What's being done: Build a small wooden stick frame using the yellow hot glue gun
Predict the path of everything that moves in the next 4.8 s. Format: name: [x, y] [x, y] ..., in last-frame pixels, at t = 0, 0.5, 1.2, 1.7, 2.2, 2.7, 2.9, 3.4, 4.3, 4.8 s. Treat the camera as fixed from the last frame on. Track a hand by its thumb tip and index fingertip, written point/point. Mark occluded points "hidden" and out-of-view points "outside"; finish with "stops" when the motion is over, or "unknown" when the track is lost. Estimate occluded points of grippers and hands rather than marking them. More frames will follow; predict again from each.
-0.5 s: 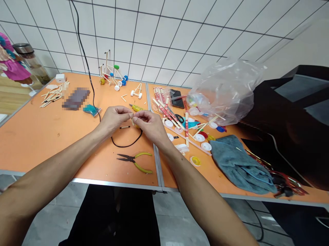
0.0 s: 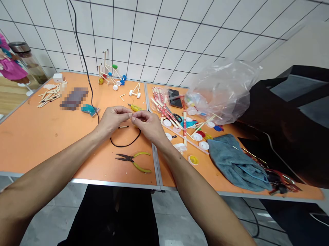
short flat wooden stick piece: [131, 117] [131, 116] [131, 116] [137, 114] [134, 115] [130, 117] stops
thin wooden stick with black tips: [123, 127] [123, 127] [123, 127] [125, 126] [122, 111] [129, 114] [129, 115] stops
left hand: [134, 115]/[132, 115] [138, 115]/[132, 115] [133, 115]/[130, 115] [123, 128]/[120, 128] [121, 113]/[120, 115] [132, 116]/[125, 116] [131, 117]/[126, 117] stops

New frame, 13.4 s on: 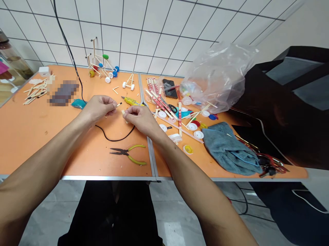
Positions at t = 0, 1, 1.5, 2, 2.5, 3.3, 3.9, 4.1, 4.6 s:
short flat wooden stick piece: [124, 113] [127, 108] [137, 99] [133, 100] [127, 101] [123, 104] [127, 117] [130, 117] [128, 114]
thin wooden stick with black tips: [118, 105] [114, 108] [117, 114] [113, 111] [124, 101] [122, 104] [126, 116] [129, 116] [128, 113]
left hand: [120, 107]/[115, 107] [109, 108]/[113, 112] [113, 102]/[114, 103] [111, 111]/[112, 115] [126, 104]/[123, 103] [134, 107]/[124, 104] [135, 117]/[128, 117] [138, 117]/[130, 116] [134, 112]/[127, 110]
right hand: [122, 115]/[126, 118] [127, 111]/[129, 114] [134, 100]/[136, 104] [130, 100]/[133, 105] [124, 100]/[126, 105] [123, 105]/[120, 108] [138, 114]/[138, 116] [135, 113]/[137, 112] [134, 109]/[133, 107]

